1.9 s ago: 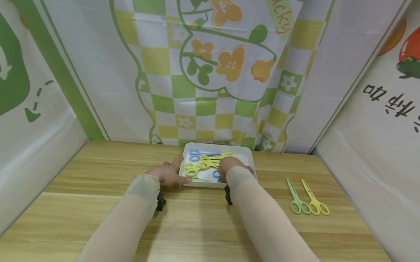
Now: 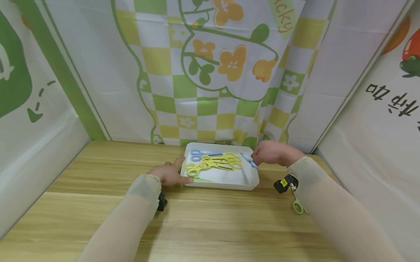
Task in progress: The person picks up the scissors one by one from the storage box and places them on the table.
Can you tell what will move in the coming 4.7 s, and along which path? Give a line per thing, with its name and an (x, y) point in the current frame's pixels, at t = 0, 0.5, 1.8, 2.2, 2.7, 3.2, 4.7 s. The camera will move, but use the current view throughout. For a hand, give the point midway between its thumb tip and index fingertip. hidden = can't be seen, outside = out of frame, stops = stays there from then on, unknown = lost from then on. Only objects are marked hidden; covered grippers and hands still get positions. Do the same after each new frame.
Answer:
blue scissors: (249, 161) (271, 163) (278, 195) (278, 195) (278, 196) (280, 197) (278, 205)
right hand: (253, 159) (276, 167) (281, 198) (277, 195) (269, 195) (271, 193) (227, 159)

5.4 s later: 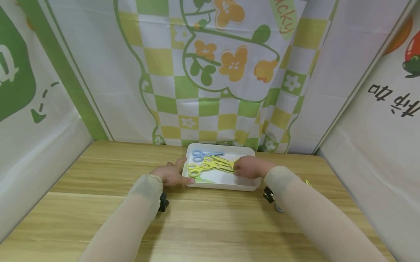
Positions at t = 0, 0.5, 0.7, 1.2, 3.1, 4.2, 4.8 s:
yellow scissors: (227, 163) (231, 164) (230, 164) (231, 165) (247, 160) hidden hidden
right hand: (231, 172) (237, 159) (237, 159) (238, 165) (254, 164) unknown

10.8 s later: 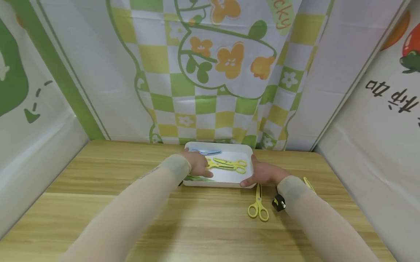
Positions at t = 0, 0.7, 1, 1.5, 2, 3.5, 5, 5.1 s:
yellow scissors: (217, 164) (218, 165) (216, 166) (215, 168) (211, 166) (220, 188) (217, 215) (218, 214)
left hand: (203, 170) (207, 160) (203, 159) (199, 160) (196, 158) (203, 189) (204, 227) (206, 226)

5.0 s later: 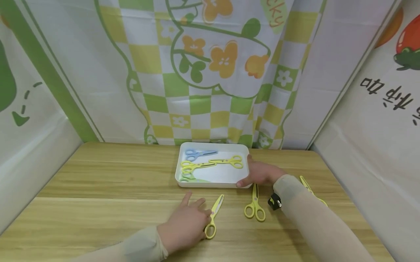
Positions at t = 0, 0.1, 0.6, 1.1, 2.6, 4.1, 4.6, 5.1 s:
yellow scissors: (213, 216) (213, 215) (226, 209) (232, 209) stops
yellow scissors: (196, 166) (196, 166) (196, 166) (196, 166) (196, 166) (203, 168) (207, 170) (207, 170)
left hand: (200, 229) (201, 228) (214, 216) (220, 214) (222, 180) (189, 165) stops

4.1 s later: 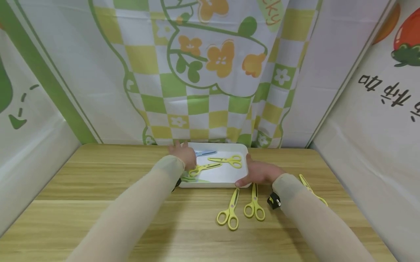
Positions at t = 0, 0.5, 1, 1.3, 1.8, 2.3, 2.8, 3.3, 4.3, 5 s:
yellow scissors: (202, 168) (205, 170) (206, 170) (207, 170) (207, 171) (207, 171) (210, 167) (209, 167) (198, 190) (195, 204)
left hand: (188, 165) (188, 164) (188, 163) (188, 164) (191, 163) (191, 164) (189, 163) (188, 165) (176, 189) (176, 203)

